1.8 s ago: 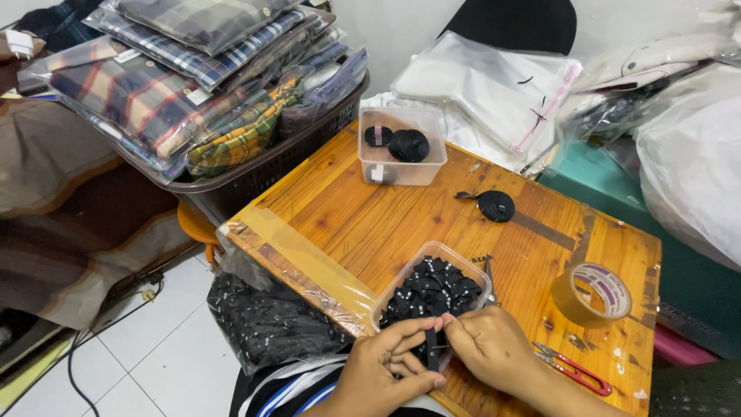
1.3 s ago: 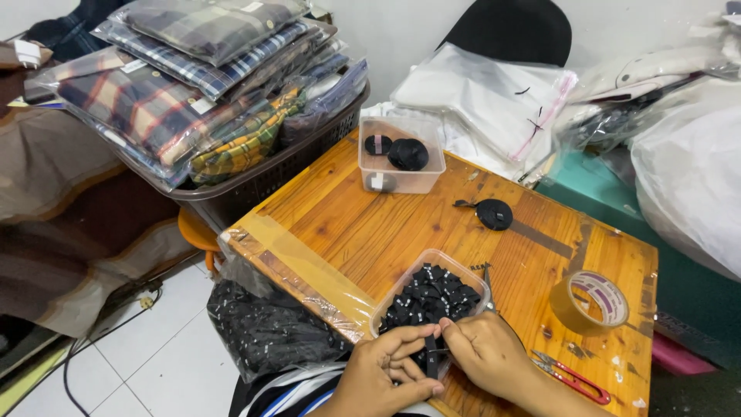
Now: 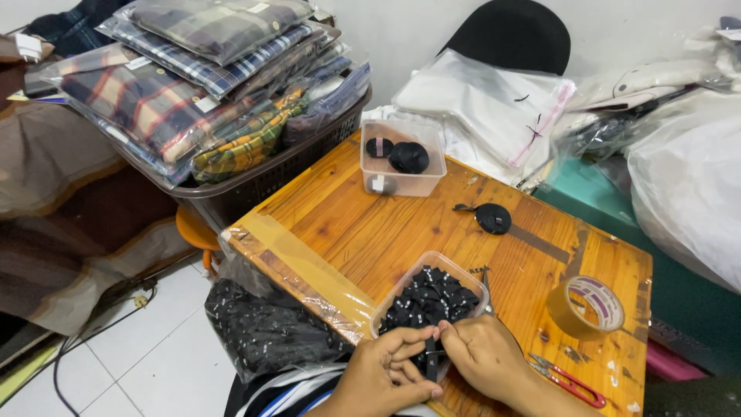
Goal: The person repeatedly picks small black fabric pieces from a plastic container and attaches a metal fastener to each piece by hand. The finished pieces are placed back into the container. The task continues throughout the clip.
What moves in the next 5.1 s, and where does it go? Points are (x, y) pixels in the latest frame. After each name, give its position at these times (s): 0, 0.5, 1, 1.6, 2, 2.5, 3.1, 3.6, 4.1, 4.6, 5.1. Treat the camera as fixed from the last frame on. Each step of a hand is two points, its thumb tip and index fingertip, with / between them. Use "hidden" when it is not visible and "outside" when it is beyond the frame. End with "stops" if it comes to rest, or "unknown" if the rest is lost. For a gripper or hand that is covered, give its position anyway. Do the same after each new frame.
black thread snips: hidden hidden (435, 348) (462, 330) (463, 332) (471, 343) (468, 333) (469, 327) hidden hidden hidden
black fabric label strip: (432, 359) (430, 359) (429, 361) (433, 381) (431, 379) (432, 369) (434, 362) stops
left hand: (442, 392)/(437, 333) (441, 392)/(434, 333) (441, 393)/(432, 325) (444, 402)/(400, 293) (443, 397)/(398, 291) (437, 386)/(419, 314) (438, 389)/(433, 346) (434, 381)/(436, 343) (434, 380)/(434, 339) (437, 382)/(438, 342) (438, 381)/(438, 344)
right hand: (441, 325)/(472, 358) (439, 325)/(472, 359) (444, 320)/(472, 353) (425, 332)/(431, 316) (435, 332)/(430, 325) (429, 352)/(429, 361) (437, 339)/(436, 353) (479, 313)/(460, 347) (446, 336)/(483, 365) (442, 337)/(479, 364) (442, 341)/(477, 367)

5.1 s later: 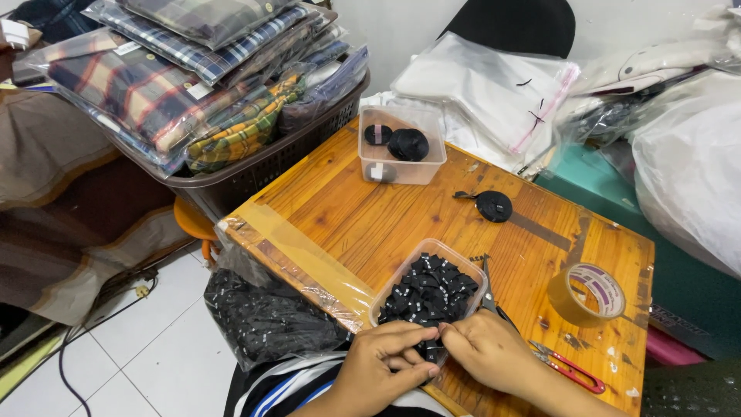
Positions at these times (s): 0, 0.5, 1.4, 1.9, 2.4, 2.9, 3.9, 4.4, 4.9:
black thread snips: hidden hidden hidden (461, 334) (473, 324) (471, 323) hidden hidden hidden
left hand: (437, 369)/(437, 331) (437, 371)/(438, 331) (435, 371)/(417, 292) (432, 371)/(398, 287) (436, 376)/(429, 339) (426, 359)/(429, 323) (434, 367)/(437, 327) (430, 366)/(436, 329) (430, 366)/(422, 302)
right hand: (442, 328)/(477, 354) (442, 328)/(479, 356) (463, 293)/(459, 343) (427, 351)/(437, 365) (436, 327)/(433, 337) (470, 295)/(460, 331) (439, 323)/(475, 358) (439, 325)/(475, 354) (454, 306)/(457, 352)

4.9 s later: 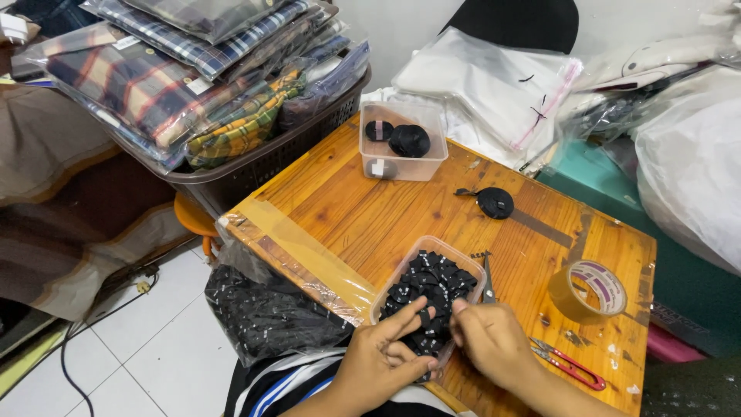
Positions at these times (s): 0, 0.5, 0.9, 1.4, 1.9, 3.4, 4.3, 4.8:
black thread snips: hidden (467, 310) (462, 337) (477, 324) (467, 319) hidden hidden (432, 344)
left hand: (433, 363)/(424, 299) (433, 364)/(401, 281) (431, 365)/(394, 277) (437, 370)/(425, 320) (440, 378)/(440, 352) (439, 364)/(436, 322) stops
right hand: (457, 303)/(459, 348) (438, 308)/(429, 295) (429, 341)/(419, 339) (436, 327)/(435, 334) (431, 326)/(431, 337) (443, 319)/(469, 350) (442, 321)/(463, 356) (443, 320)/(461, 355)

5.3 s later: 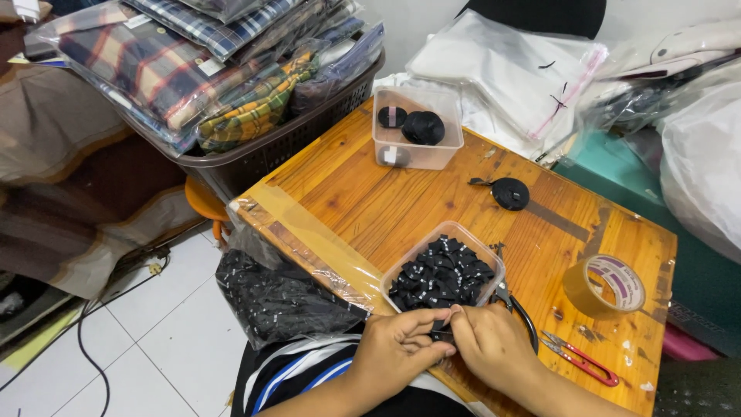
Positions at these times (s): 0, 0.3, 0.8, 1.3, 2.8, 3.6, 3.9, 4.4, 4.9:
black thread snips: (442, 334) (443, 334) (444, 333) (445, 333) (480, 310) (493, 303) (510, 290) (501, 295) (482, 317)
left hand: (454, 349)/(451, 312) (452, 347)/(450, 314) (454, 350)/(454, 312) (454, 351)/(452, 314) (445, 346)/(435, 289) (448, 354)/(439, 297) (444, 344)/(443, 328) (436, 327)/(436, 310) (430, 333)/(411, 271)
right hand: (456, 310)/(476, 346) (455, 310)/(477, 348) (456, 310)/(476, 351) (456, 309)/(474, 348) (443, 315)/(449, 326) (452, 306)/(452, 304) (473, 289)/(472, 286) (465, 296)/(465, 300) (444, 325)/(435, 314)

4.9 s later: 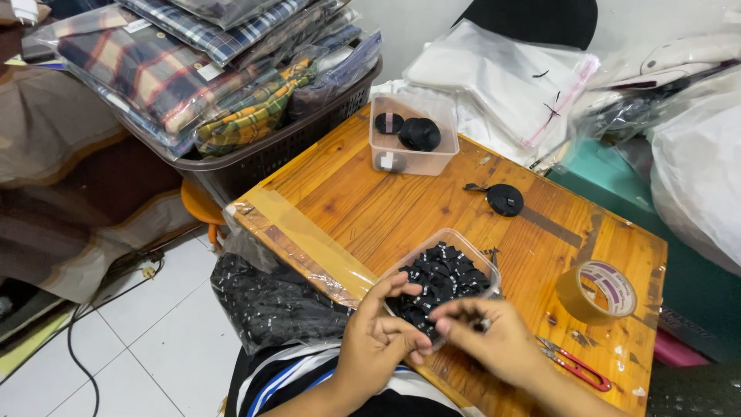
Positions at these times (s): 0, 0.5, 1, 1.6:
black fabric label strip: (424, 342) (433, 346) (439, 330) (422, 328)
left hand: (425, 336)/(406, 275) (435, 351)/(421, 306) (430, 334)/(428, 335) (410, 318)/(409, 314)
right hand: (439, 328)/(430, 317) (435, 344)/(437, 341) (449, 316)/(444, 319) (442, 327)/(436, 349)

